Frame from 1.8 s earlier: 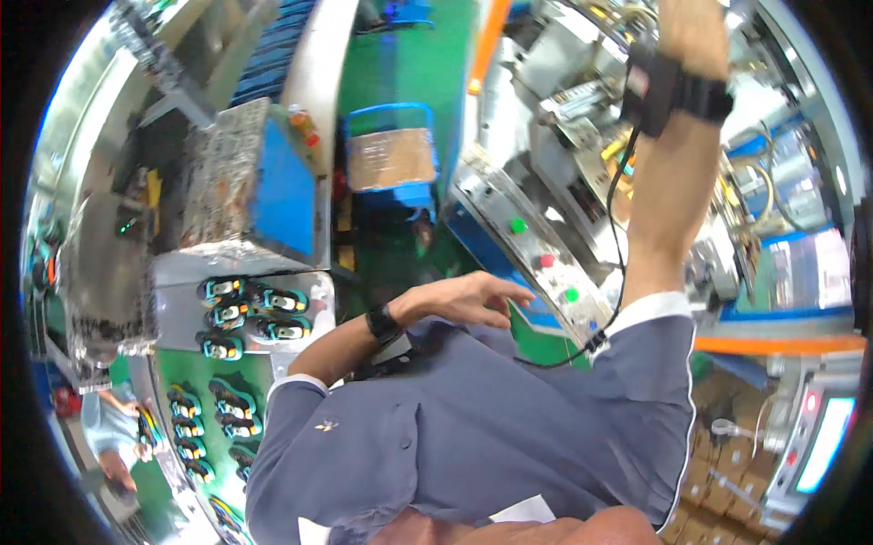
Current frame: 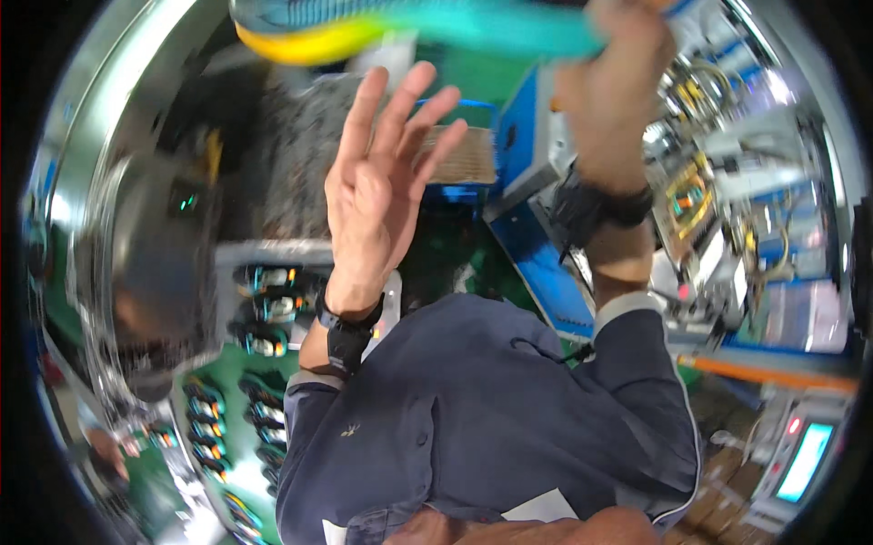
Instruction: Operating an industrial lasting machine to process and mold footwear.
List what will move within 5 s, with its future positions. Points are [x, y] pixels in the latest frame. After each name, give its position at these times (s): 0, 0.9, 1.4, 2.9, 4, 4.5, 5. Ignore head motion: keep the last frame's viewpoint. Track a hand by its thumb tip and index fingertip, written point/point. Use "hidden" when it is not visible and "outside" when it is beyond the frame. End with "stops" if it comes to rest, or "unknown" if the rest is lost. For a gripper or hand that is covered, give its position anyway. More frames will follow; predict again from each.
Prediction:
black and teal sneaker: [416, 27] [711, 270] [707, 234] hidden hidden hidden hidden
black and teal sneaker: [689, 199] [697, 193] [688, 204] [387, 352] [259, 363] [266, 379] [266, 379]
black and teal sneaker: hidden hidden hidden hidden [50, 189] [222, 92] [644, 211]
left hand: [371, 173]/[380, 70] [705, 212]/[694, 203] [686, 202]/[683, 201] [395, 356]/[389, 355] [277, 353]/[264, 371] [342, 302]/[368, 269] [631, 212]/[634, 202]
right hand: outside [715, 284]/[722, 285] [717, 231]/[721, 239] [547, 139]/[545, 132] unknown

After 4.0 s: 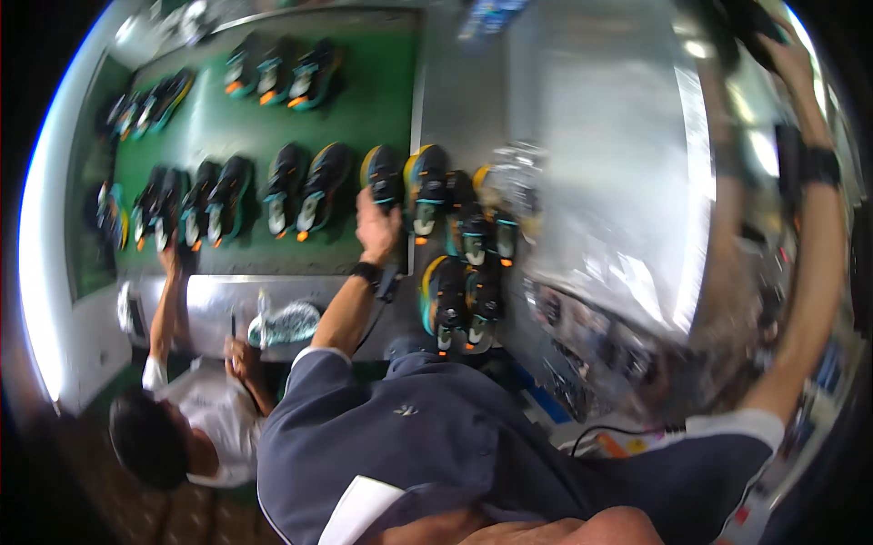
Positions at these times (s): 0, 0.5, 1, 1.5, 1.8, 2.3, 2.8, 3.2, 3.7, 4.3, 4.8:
black and teal sneaker: [382, 177] [370, 207] stops
black and teal sneaker: [750, 30] [723, 407] [559, 529] outside outside [527, 527] [536, 526] [536, 526] hidden hidden hidden
black and teal sneaker: hidden hidden hidden outside [530, 524] [560, 522] [583, 470] [545, 488] [426, 364] [364, 126] [347, 89]
black and teal sneaker: hidden hidden hidden hidden hidden hidden hidden hidden hidden [769, 104] [784, 134]
left hand: [397, 208]/[372, 186] [553, 423]/[556, 414] [561, 524]/[562, 521] outside/[522, 540] [516, 522]/[533, 516] [560, 515]/[563, 503] [570, 467]/[575, 457] [529, 486]/[531, 469] [410, 369]/[404, 355] [367, 137]/[358, 134] [387, 144]/[374, 123]
right hand: [753, 18]/[763, 11] [790, 478]/[800, 463] outside/[559, 544] outside outside [531, 532]/[525, 535] [541, 522]/[543, 522] [511, 458]/[515, 457] [626, 453]/[631, 447] [801, 102]/[797, 122] [816, 120]/[814, 98]

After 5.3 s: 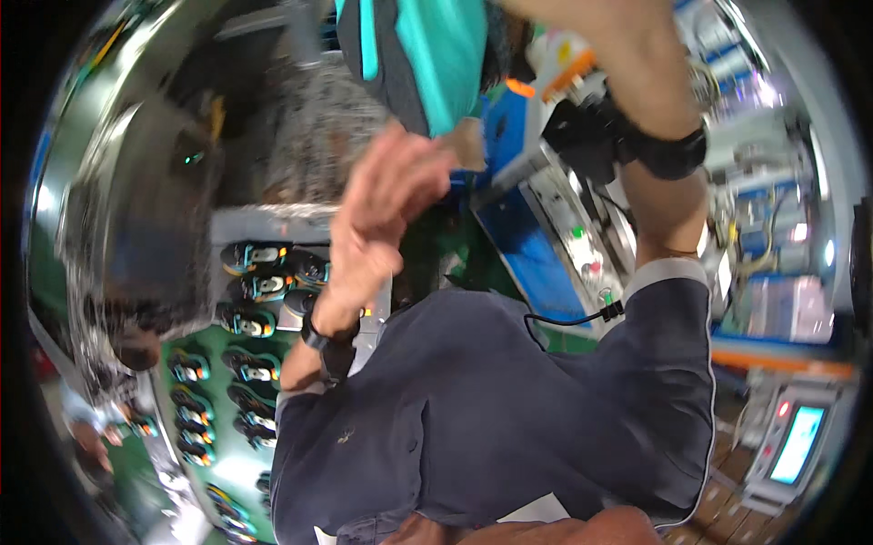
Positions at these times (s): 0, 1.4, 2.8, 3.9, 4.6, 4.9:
black and teal sneaker: [420, 57] [706, 269] [676, 203] [690, 201] stops
black and teal sneaker: hidden [670, 203] [604, 144] [587, 148] [636, 216] [654, 248]
left hand: [399, 239]/[404, 132] [672, 209]/[665, 199] [597, 154]/[590, 144] [579, 158]/[570, 147] [627, 216]/[621, 203] [643, 251]/[638, 234]

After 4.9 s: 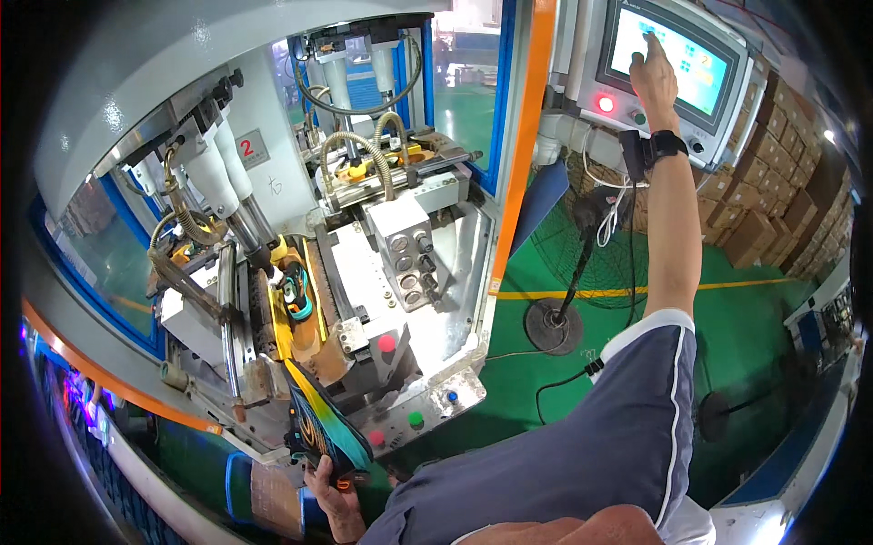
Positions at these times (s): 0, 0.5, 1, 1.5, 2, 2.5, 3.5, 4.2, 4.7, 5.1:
black and teal sneaker: [325, 422] [323, 430] [310, 459] outside outside [271, 526] [415, 278] [302, 286] [304, 298] [289, 307]
black and teal sneaker: hidden hidden hidden hidden hidden hidden [307, 282] [253, 388] [246, 513] [274, 517]
left hand: [324, 461]/[313, 444] [325, 468]/[313, 452] [335, 497]/[319, 484] outside outside [280, 527]/[259, 509] [343, 283]/[329, 290] [260, 412]/[262, 400] [249, 538]/[246, 531] [285, 539]/[282, 535]
right hand: [641, 54]/[649, 37] [649, 55]/[657, 37] [379, 377]/[361, 363] outside outside [310, 524]/[272, 487] [436, 283]/[442, 257] [303, 269]/[318, 258] [299, 294]/[309, 277] [334, 448]/[329, 446]

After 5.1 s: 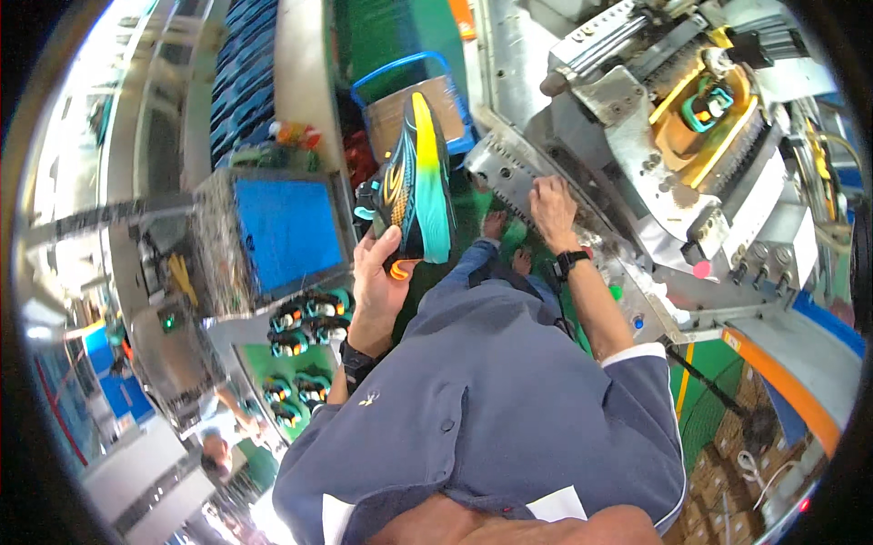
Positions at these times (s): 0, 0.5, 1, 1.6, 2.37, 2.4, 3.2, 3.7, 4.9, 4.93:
black and teal sneaker: [411, 184] [348, 344] [298, 404] [261, 381] [249, 403] stops
black and teal sneaker: hidden hidden [124, 350] [124, 350] [131, 346] [149, 320] [705, 253] [750, 299] [698, 88] [698, 88]
black and teal sneaker: hidden hidden hidden hidden hidden hidden hidden [708, 103] [380, 157] [383, 165]
left hand: [393, 229]/[394, 217] [378, 340]/[381, 325] [322, 388]/[327, 382] [278, 364]/[277, 375] [189, 341]/[197, 286] [180, 324]/[192, 267] [698, 205]/[693, 191] [714, 124]/[687, 93] [365, 210]/[361, 188] [371, 209]/[368, 186]
right hand: [536, 191]/[538, 184] [483, 179]/[481, 166] [136, 303]/[128, 301] [104, 293]/[105, 274] [139, 346]/[137, 265] [160, 359]/[159, 268] [706, 297]/[731, 275] [749, 329]/[773, 329] [650, 100]/[660, 95] [629, 114]/[638, 107]

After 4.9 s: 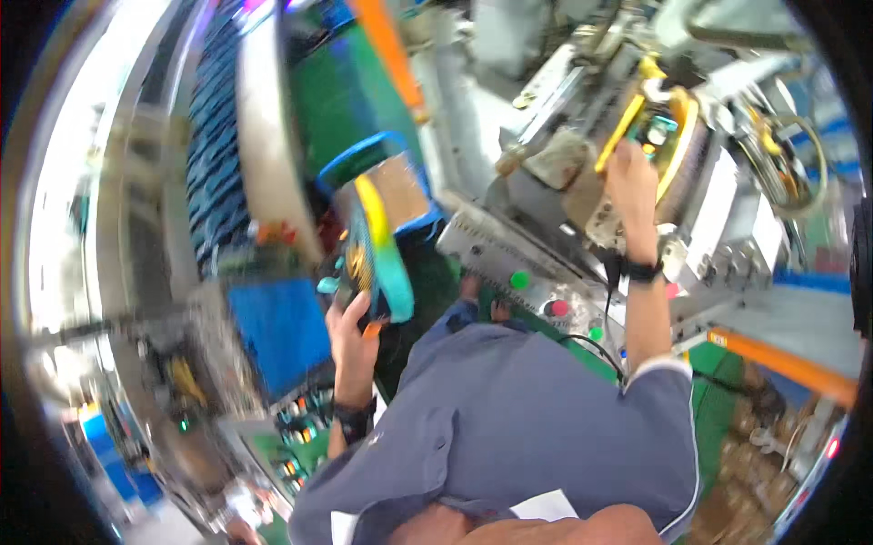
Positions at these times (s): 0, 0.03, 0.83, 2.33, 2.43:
black and teal sneaker: [371, 252] [375, 259] [342, 434] hidden hidden
black and teal sneaker: [141, 443] [141, 443] [141, 443] [162, 471] [225, 453]
left hand: [364, 304]/[357, 281] [370, 302]/[364, 280] [349, 447]/[348, 437] [225, 455]/[231, 423] [213, 439]/[242, 412]
right hand: [611, 156]/[620, 147] [593, 175]/[600, 164] [298, 233]/[293, 223] [171, 466]/[138, 452] [225, 466]/[188, 462]

